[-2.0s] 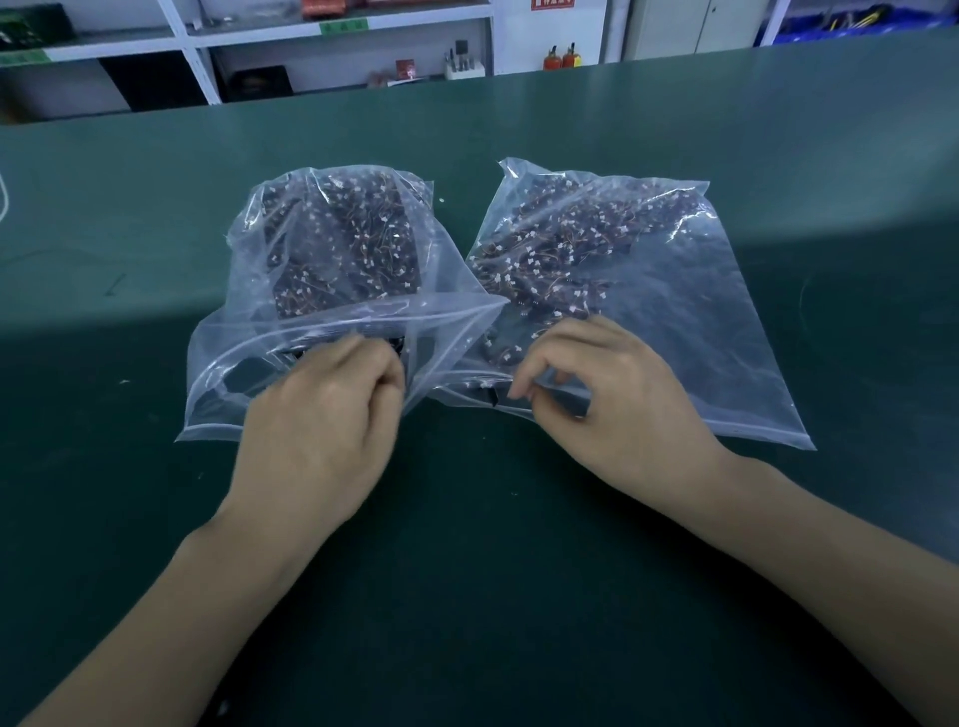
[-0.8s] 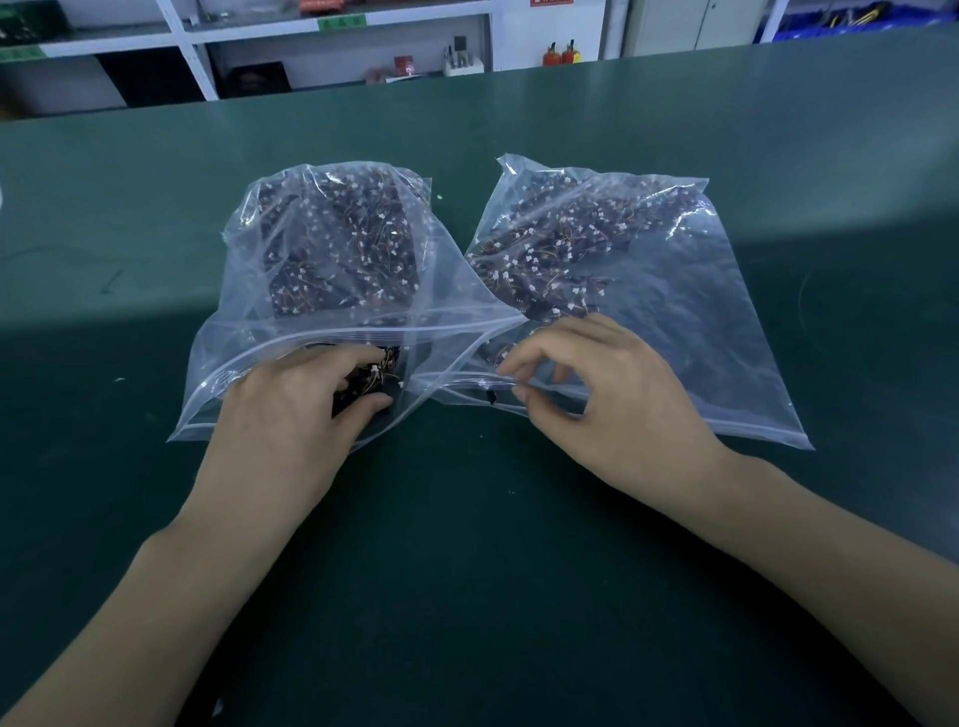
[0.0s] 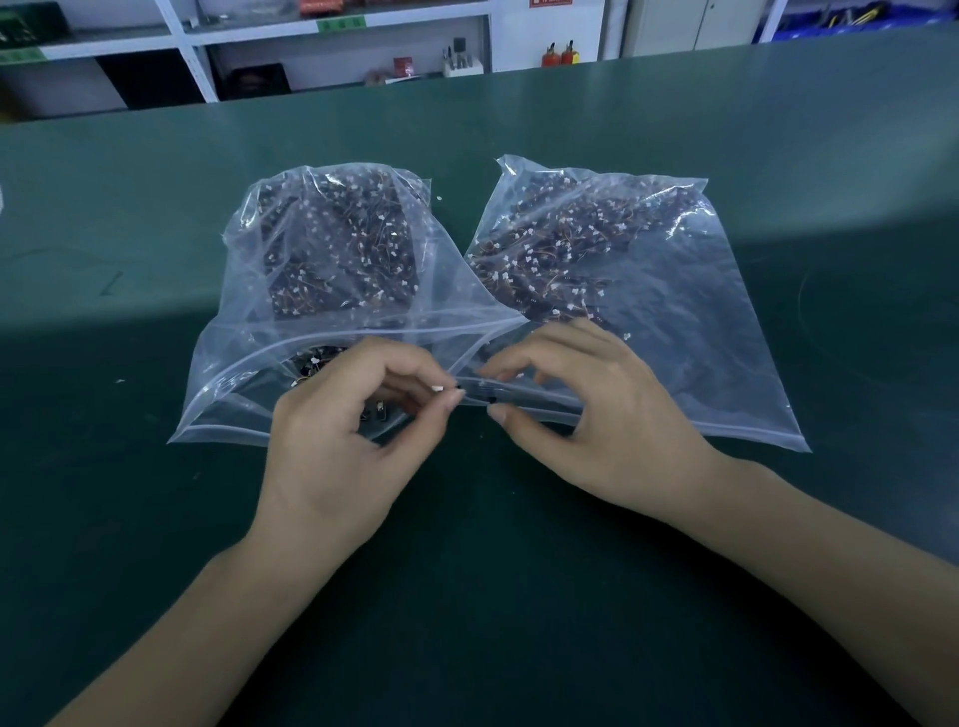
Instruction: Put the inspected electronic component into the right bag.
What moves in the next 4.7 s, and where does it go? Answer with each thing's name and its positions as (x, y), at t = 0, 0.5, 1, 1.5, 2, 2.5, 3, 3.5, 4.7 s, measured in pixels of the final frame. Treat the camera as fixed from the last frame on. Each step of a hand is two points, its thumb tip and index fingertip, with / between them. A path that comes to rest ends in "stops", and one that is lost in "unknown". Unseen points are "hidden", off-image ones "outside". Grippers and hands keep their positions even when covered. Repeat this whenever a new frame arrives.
small wired electronic component: (444, 390) (479, 390) (478, 392) (478, 389) (481, 385) (477, 390) (473, 370) (491, 385) hidden
left hand: (447, 397)/(441, 384) (468, 404)/(473, 380) (467, 400)/(456, 387) (460, 392)/(452, 386) (461, 394)/(454, 390) (462, 396)/(452, 391) (436, 376)/(445, 366) (449, 375)/(451, 394) (364, 360)/(365, 353)
right hand: (502, 408)/(494, 382) (503, 387)/(500, 387) (503, 391)/(508, 382) (501, 393)/(513, 386) (501, 389)/(503, 385) (499, 389)/(502, 385) (505, 400)/(503, 358) (543, 378)/(523, 366) (534, 387)/(519, 381)

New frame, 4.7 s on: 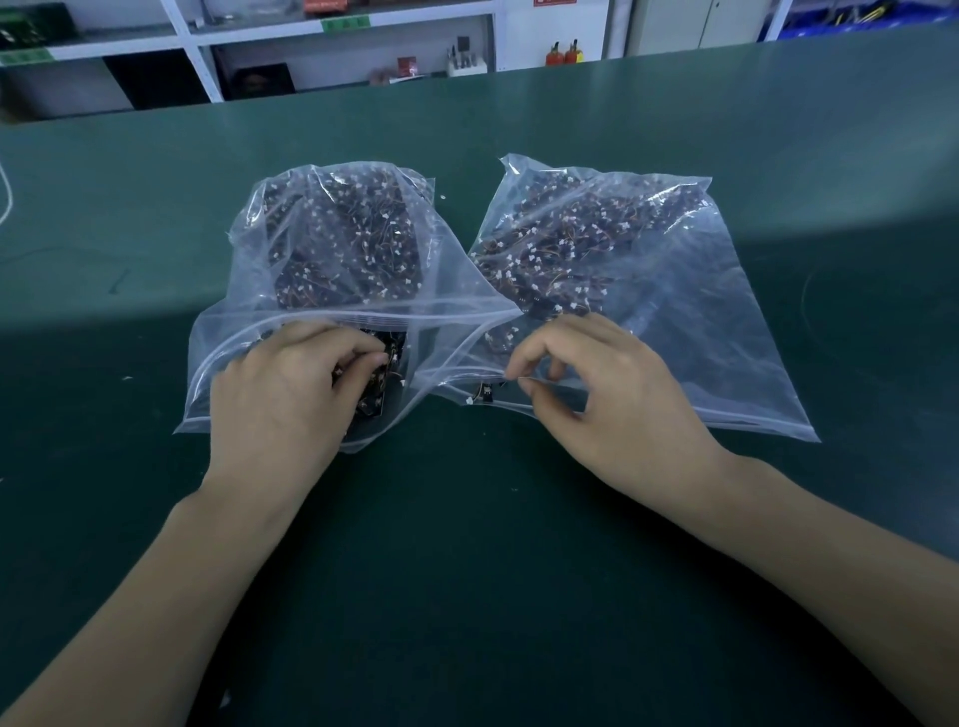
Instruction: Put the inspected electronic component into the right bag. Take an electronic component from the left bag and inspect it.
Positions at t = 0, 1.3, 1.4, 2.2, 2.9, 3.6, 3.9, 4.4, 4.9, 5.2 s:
small wired electronic component: hidden (482, 398) (486, 395) (488, 385) (487, 391) (489, 385) (492, 396) (499, 382) hidden hidden
left hand: (368, 358)/(369, 351) (484, 409)/(482, 379) (481, 405)/(482, 384) (466, 393)/(468, 385) (465, 397)/(468, 398) (458, 391)/(464, 388) (461, 384)/(462, 386) (465, 371)/(459, 386) (426, 373)/(398, 412) (384, 385)/(378, 368)
right hand: (537, 384)/(522, 378) (502, 389)/(501, 382) (502, 389)/(501, 380) (501, 392)/(516, 386) (500, 398)/(518, 389) (492, 411)/(504, 367) (540, 394)/(523, 392) (561, 377)/(542, 372) (533, 402)/(497, 397) (524, 406)/(495, 405)

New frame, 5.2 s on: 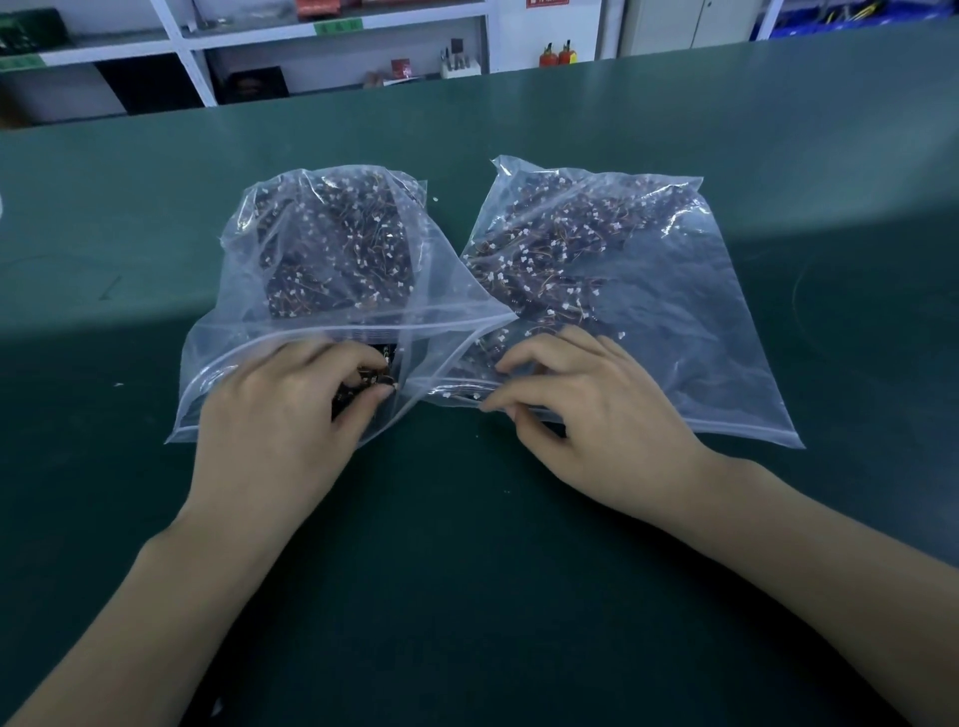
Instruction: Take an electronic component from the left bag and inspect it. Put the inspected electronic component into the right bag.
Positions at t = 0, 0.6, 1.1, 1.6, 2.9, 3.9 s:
small wired electronic component: hidden hidden (464, 376) (482, 388) (474, 383) hidden
left hand: (376, 388)/(369, 371) (348, 407)/(366, 382) (426, 380)/(444, 360) (444, 401)/(454, 374) (443, 393)/(436, 380) (435, 385)/(442, 386)
right hand: (516, 407)/(488, 407) (514, 407)/(490, 407) (485, 407)/(487, 367) (484, 398)/(486, 389) (493, 402)/(495, 361) (534, 402)/(513, 386)

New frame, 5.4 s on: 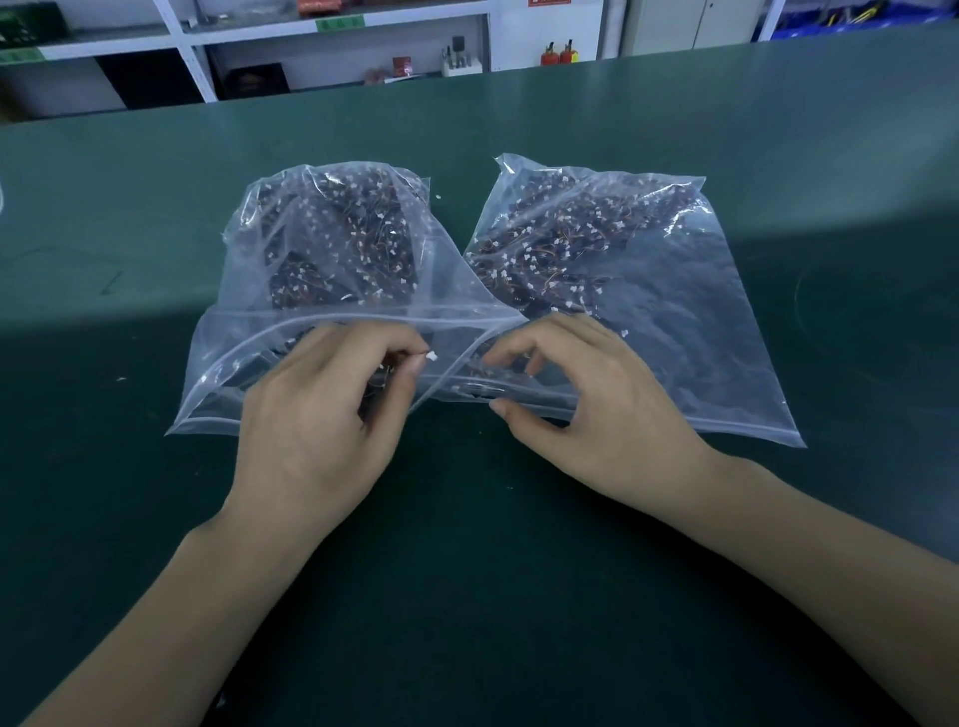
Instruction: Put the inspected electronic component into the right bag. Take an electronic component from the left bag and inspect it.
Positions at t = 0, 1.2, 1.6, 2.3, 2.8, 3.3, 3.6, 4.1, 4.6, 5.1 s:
small wired electronic component: (420, 355) (467, 382) (476, 379) (476, 377) (475, 363) (500, 389) (511, 399) hidden hidden hidden
left hand: (403, 362)/(409, 352) (466, 388)/(457, 360) (456, 384)/(455, 382) (457, 386)/(456, 383) (439, 371)/(449, 368) (454, 385)/(452, 386) (450, 370)/(450, 396) (410, 374)/(379, 419) (405, 396)/(385, 374) (382, 383)/(367, 390)
right hand: (503, 405)/(497, 367) (500, 380)/(497, 377) (500, 382)/(500, 376) (500, 381)/(503, 378) (496, 397)/(495, 357) (552, 376)/(530, 362) (549, 382)/(542, 372) (539, 404)/(526, 387) (539, 416)/(523, 389) (531, 421)/(516, 387)

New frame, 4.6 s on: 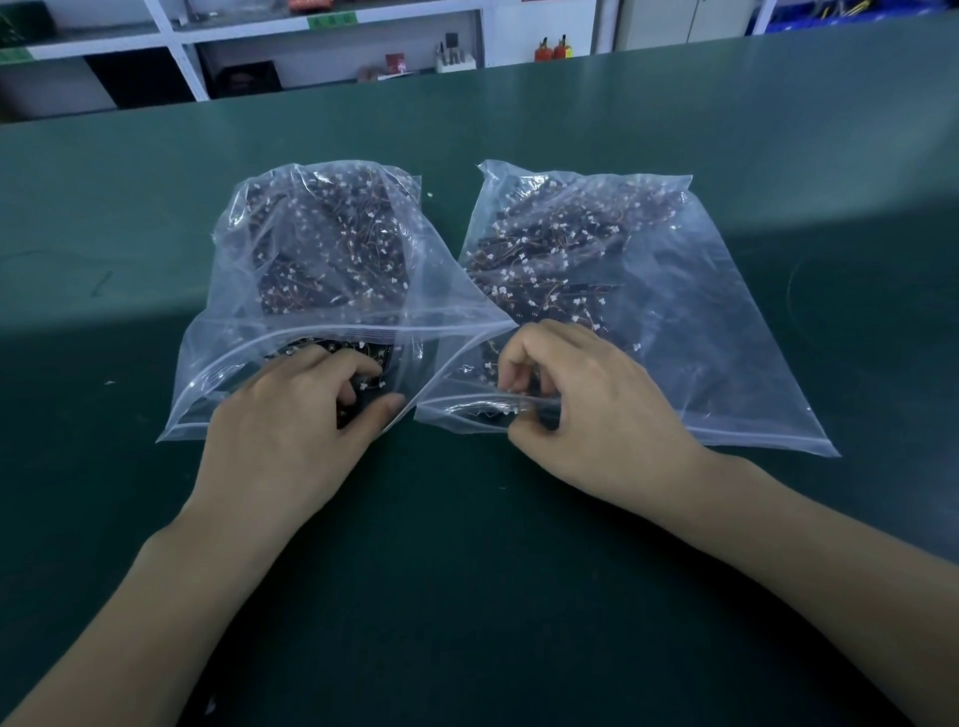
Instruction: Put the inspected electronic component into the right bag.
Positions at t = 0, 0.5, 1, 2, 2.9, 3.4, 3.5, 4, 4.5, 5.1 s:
small wired electronic component: hidden hidden (391, 368) (457, 391) (461, 388) (460, 381) (460, 376) (487, 399) hidden hidden
left hand: (395, 397)/(375, 375) (372, 384)/(356, 391) (382, 385)/(371, 389) (431, 394)/(439, 384) (434, 396)/(432, 396) (425, 386)/(435, 377) (418, 377)/(428, 371) (447, 399)/(450, 395) (460, 412)/(466, 411) (378, 394)/(357, 354)
right hand: (530, 415)/(513, 389) (522, 420)/(506, 386) (503, 434)/(487, 389) (485, 396)/(485, 391) (489, 389)/(489, 389) (481, 402)/(485, 381) (481, 428)/(479, 374) (522, 376)/(509, 367) (516, 387)/(500, 381) (515, 394)/(499, 385)

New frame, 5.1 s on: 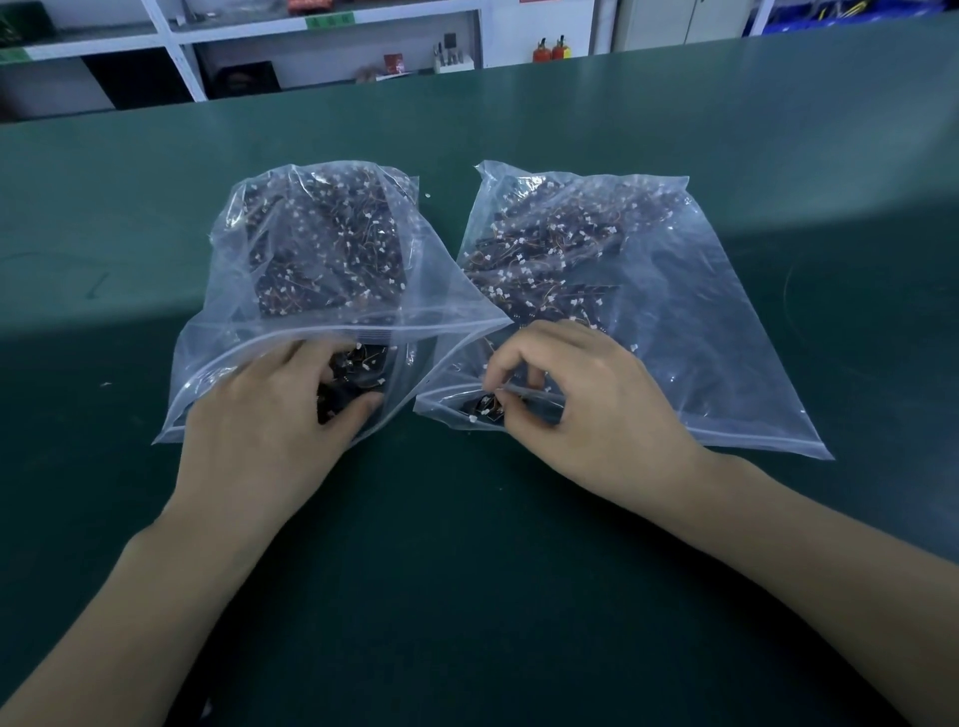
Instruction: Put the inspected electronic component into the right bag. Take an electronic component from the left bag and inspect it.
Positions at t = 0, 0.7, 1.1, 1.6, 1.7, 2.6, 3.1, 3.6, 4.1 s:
small wired electronic component: hidden hidden (464, 411) (466, 410) (462, 405) (462, 386) (457, 377) (481, 409) hidden
left hand: (375, 395)/(354, 356) (355, 367)/(346, 373) (437, 377)/(430, 390) (441, 389)/(446, 400) (441, 390)/(446, 398) (442, 393)/(442, 386) (433, 384)/(438, 374) (447, 405)/(448, 407) (476, 412)/(469, 415)
right hand: (512, 395)/(496, 386) (511, 400)/(494, 387) (462, 429)/(473, 377) (474, 417)/(480, 415) (474, 420)/(485, 412) (478, 390)/(487, 384) (476, 399)/(479, 368) (522, 390)/(500, 379) (515, 397)/(495, 382)

